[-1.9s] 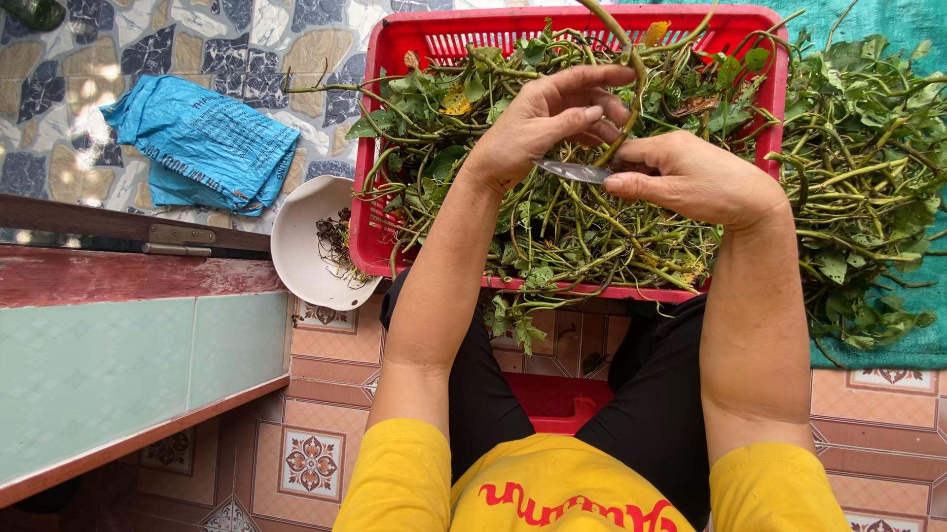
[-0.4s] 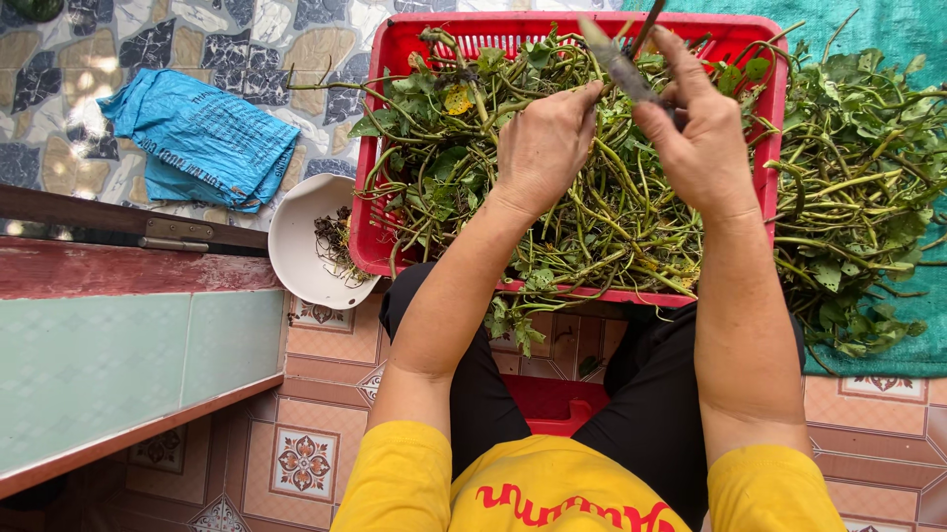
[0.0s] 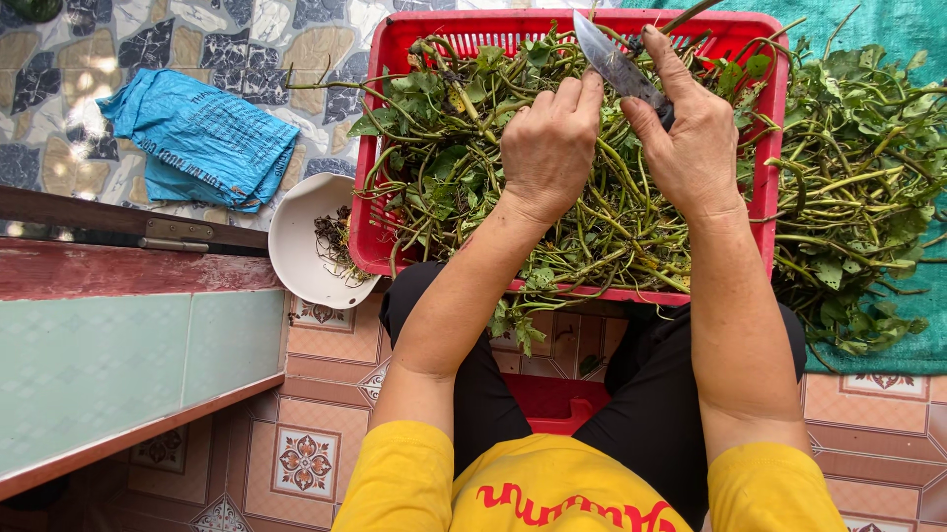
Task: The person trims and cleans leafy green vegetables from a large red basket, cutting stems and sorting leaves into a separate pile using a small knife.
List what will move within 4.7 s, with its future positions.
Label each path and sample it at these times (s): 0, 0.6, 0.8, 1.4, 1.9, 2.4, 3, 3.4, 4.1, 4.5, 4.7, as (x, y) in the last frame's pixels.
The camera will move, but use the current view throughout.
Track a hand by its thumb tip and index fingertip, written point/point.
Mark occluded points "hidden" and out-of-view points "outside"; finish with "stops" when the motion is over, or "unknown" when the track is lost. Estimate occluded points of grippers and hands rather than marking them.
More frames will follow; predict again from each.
small black-handled knife: (629, 78) (693, 31) (693, 148) (687, 104) (661, 100) (689, 93) (723, 84) (663, 70) (725, 31) (643, 95) (616, 117)
long thick leafy vine: (629, 50) (637, 59) (637, 46) (634, 63) (630, 69) (548, 44) (634, 106) (597, 83) (678, 92) (634, 75) (659, 71)
left hand: (582, 97)/(587, 70) (577, 87)/(589, 56) (557, 76)/(568, 53) (603, 115)/(619, 116) (589, 107)/(603, 96) (546, 84)/(546, 72) (555, 130)/(551, 113) (549, 100)/(545, 103) (623, 130)/(631, 119) (600, 105)/(601, 73) (600, 116)/(598, 58)
right hand: (622, 102)/(654, 28) (692, 58)/(693, 20) (679, 109)/(656, 108) (727, 77)/(655, 50) (692, 77)/(643, 72) (666, 80)/(665, 83) (738, 51)/(697, 55) (670, 98)/(684, 59) (734, 53)/(743, 61) (752, 75)/(767, 16) (635, 137)/(642, 62)

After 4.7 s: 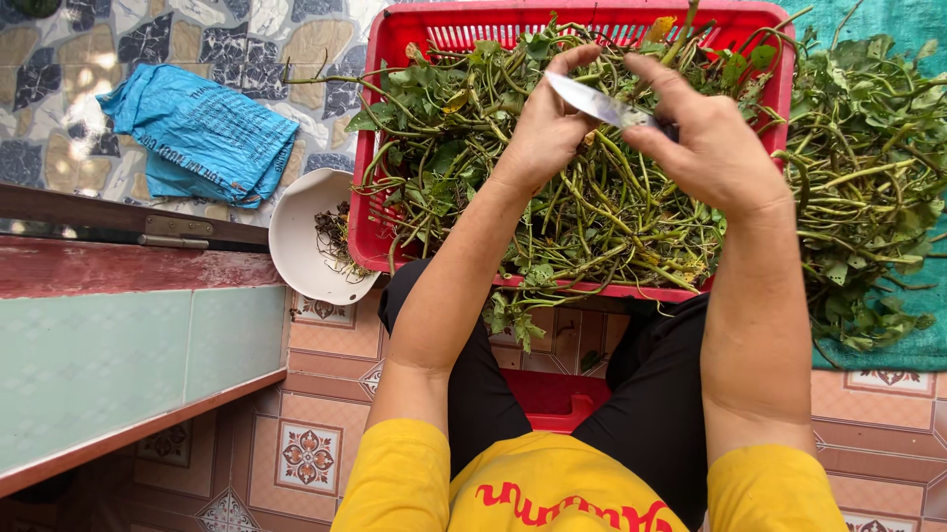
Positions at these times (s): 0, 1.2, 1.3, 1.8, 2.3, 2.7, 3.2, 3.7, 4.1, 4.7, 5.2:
small black-handled knife: (614, 112) (628, 76) (643, 63) (652, 95) (645, 68) (640, 80) (617, 104) (725, 91) (678, 118) (682, 51) (681, 59)
long thick leafy vine: (658, 65) (604, 71) (608, 75) (607, 51) (614, 77) (548, 36) (651, 84) (629, 57) (626, 61) (654, 85) (600, 112)
left hand: (599, 111)/(596, 52) (584, 94)/(589, 79) (587, 95)/(591, 83) (568, 72)/(564, 68) (580, 80)/(587, 71) (535, 57)/(544, 60) (590, 103)/(602, 110) (574, 83)/(587, 89) (577, 80)/(591, 96) (630, 123)/(629, 129) (593, 90)/(611, 109)
right hand: (633, 133)/(640, 56) (635, 107)/(656, 34) (646, 95)/(656, 44) (648, 104)/(653, 64) (656, 93)/(657, 57) (656, 103)/(684, 66) (632, 129)/(662, 34) (747, 57)/(709, 82) (681, 88)/(688, 29) (691, 77)/(723, 59) (702, 98)/(705, 33)

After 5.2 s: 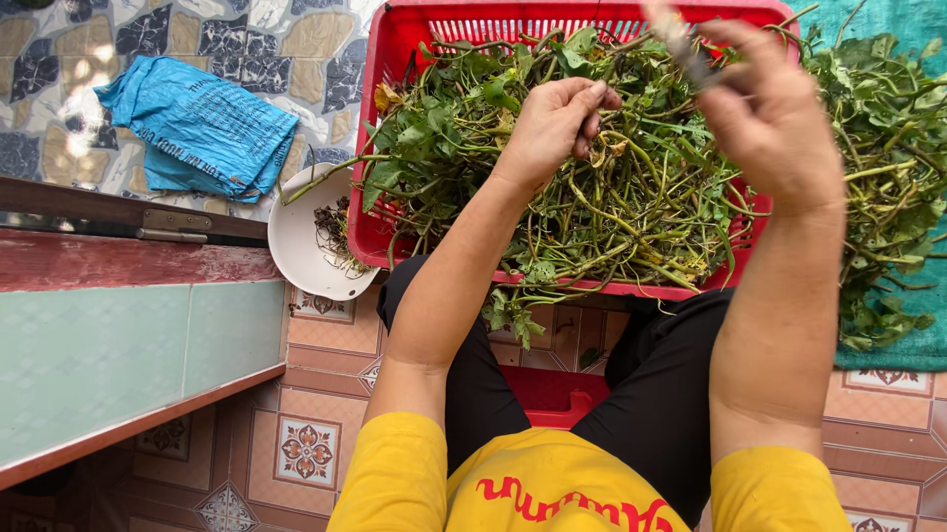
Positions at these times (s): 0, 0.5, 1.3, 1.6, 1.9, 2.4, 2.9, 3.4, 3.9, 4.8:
small black-handled knife: (687, 56) (632, 87) (617, 90) (632, 58) (708, 71) (651, 134) (763, 93) (652, 60) (660, 63) (653, 79)
long thick leafy vine: (604, 109) (580, 119) (561, 88) (596, 83) (564, 57) (617, 80) (601, 32) (597, 51) (607, 43) (620, 88)
left hand: (597, 86)/(615, 106) (596, 91)/(613, 116) (565, 69)/(575, 98) (579, 84)/(586, 117) (560, 59)/(576, 86) (587, 71)/(618, 70) (560, 51)/(559, 48) (575, 62)/(569, 71) (583, 56)/(576, 55) (616, 96)/(599, 75)
right hand: (707, 96)/(712, 30) (639, 121)/(641, 58) (618, 118)/(649, 37) (634, 92)/(652, 34) (702, 63)/(708, 55) (647, 103)/(624, 67) (808, 55)/(755, 75) (647, 89)/(675, 23) (662, 90)/(687, 17) (657, 83)/(671, 30)

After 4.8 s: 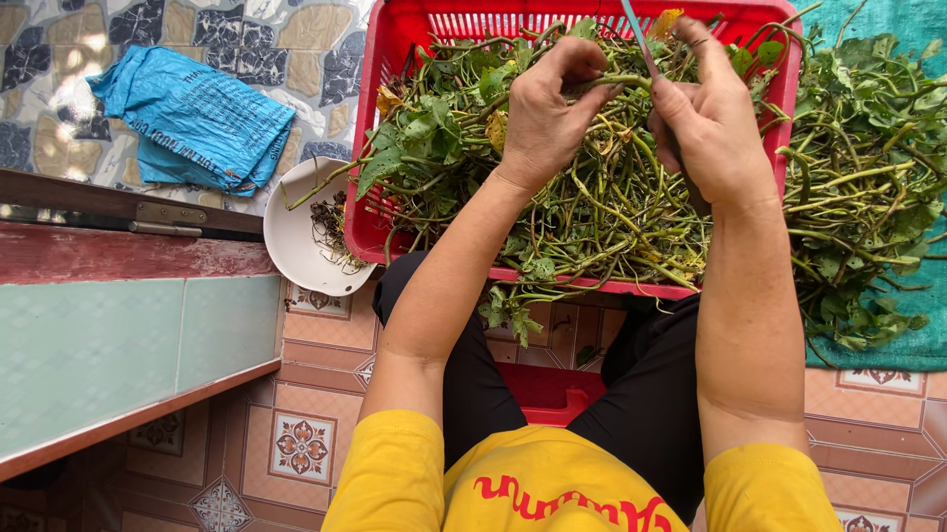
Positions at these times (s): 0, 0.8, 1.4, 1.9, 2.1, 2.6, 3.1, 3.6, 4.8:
small black-handled knife: (653, 71) (710, 73) (737, 31) (606, 75) (616, 83) (741, 11) (879, 148) (668, 56) (625, 67)
long thick leafy vine: (618, 80) (616, 29) (620, 34) (565, 31) (620, 46) (633, 53) (644, 88) (628, 73) (607, 65)
left hand: (615, 88)/(598, 67) (566, 58)/(575, 49) (576, 68)/(579, 71) (553, 58)/(566, 69) (578, 87)/(586, 95) (572, 89)/(582, 95) (614, 105)/(619, 109) (608, 90)/(603, 86) (596, 69)/(607, 80)
right hand: (657, 75)/(672, 21) (710, 55)/(726, 17) (717, 39)/outside (622, 115)/(635, 71) (620, 107)/(677, 9) (735, 36)/(755, 31) outside (697, 78)/outside (623, 87)/(672, 8)

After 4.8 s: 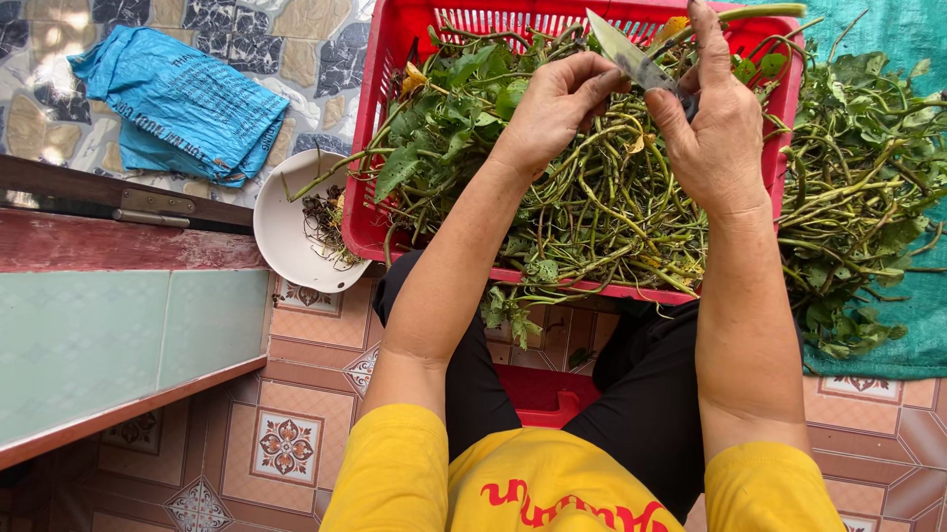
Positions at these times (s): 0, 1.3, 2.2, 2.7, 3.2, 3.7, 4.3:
small black-handled knife: (648, 74) (656, 67) (831, 162) (733, 77) (837, 114) (857, 108) (794, 94)
long thick leafy vine: (629, 71) (631, 75) (576, 58) (601, 86) (767, 37) hidden hidden
left hand: (616, 74)/(625, 86) (612, 89)/(618, 80) (603, 49)/(607, 36) (553, 123)/(569, 71) (534, 92)/(533, 48) (555, 117)/(566, 117) (554, 28)/(572, 27)
right hand: (645, 94)/(700, 17) (670, 87)/(696, 27) (855, 36)/(843, 27) (725, 43)/(721, 68) (903, 52)/(879, 65) (909, 55)/(890, 54) (843, 53)/(816, 26)

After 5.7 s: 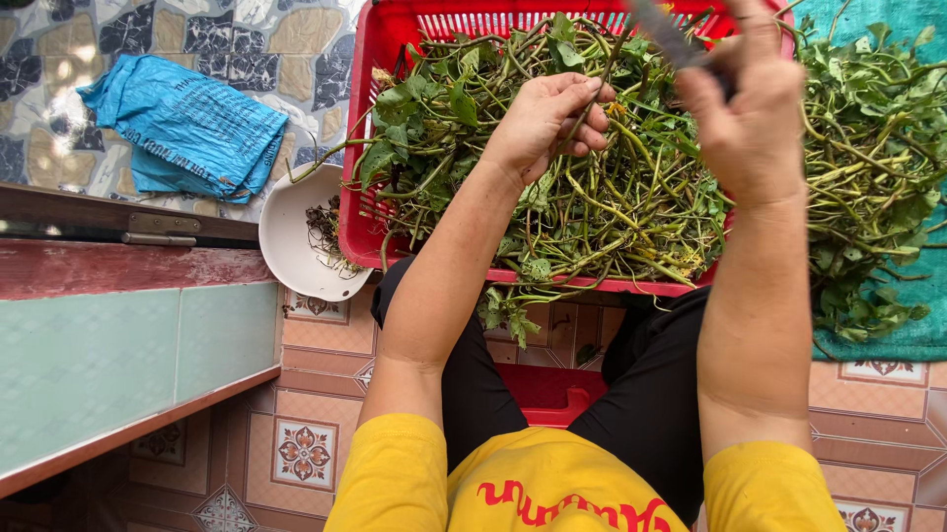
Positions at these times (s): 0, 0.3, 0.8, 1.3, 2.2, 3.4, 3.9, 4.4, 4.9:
small black-handled knife: (681, 52) (661, 35) (775, 94) (858, 68) (675, 54) (596, 118) (694, 40) (697, 37) (701, 35)
curved green-brown stem: (595, 92) (633, 87) (741, 33) hidden hidden hidden hidden hidden hidden
looping green vine stem: hidden hidden hidden hidden (601, 22) (561, 24) (641, 39) (628, 65) (659, 51)
left hand: (589, 80)/(604, 95) (601, 88)/(624, 101) (573, 76)/(581, 65) (546, 102)/(549, 94) (561, 37)/(563, 6) (559, 47)/(575, 31) (601, 66)/(627, 72) (612, 86)/(631, 103) (620, 90)/(639, 92)
right hand: (704, 75)/(746, 10) (671, 47)/(670, 27) (833, 26)/(796, 37) (946, 31)/(887, 29) (650, 48)/(655, 59) (585, 152)/(615, 63) (702, 61)/(726, 46) outside (716, 51)/(727, 39)

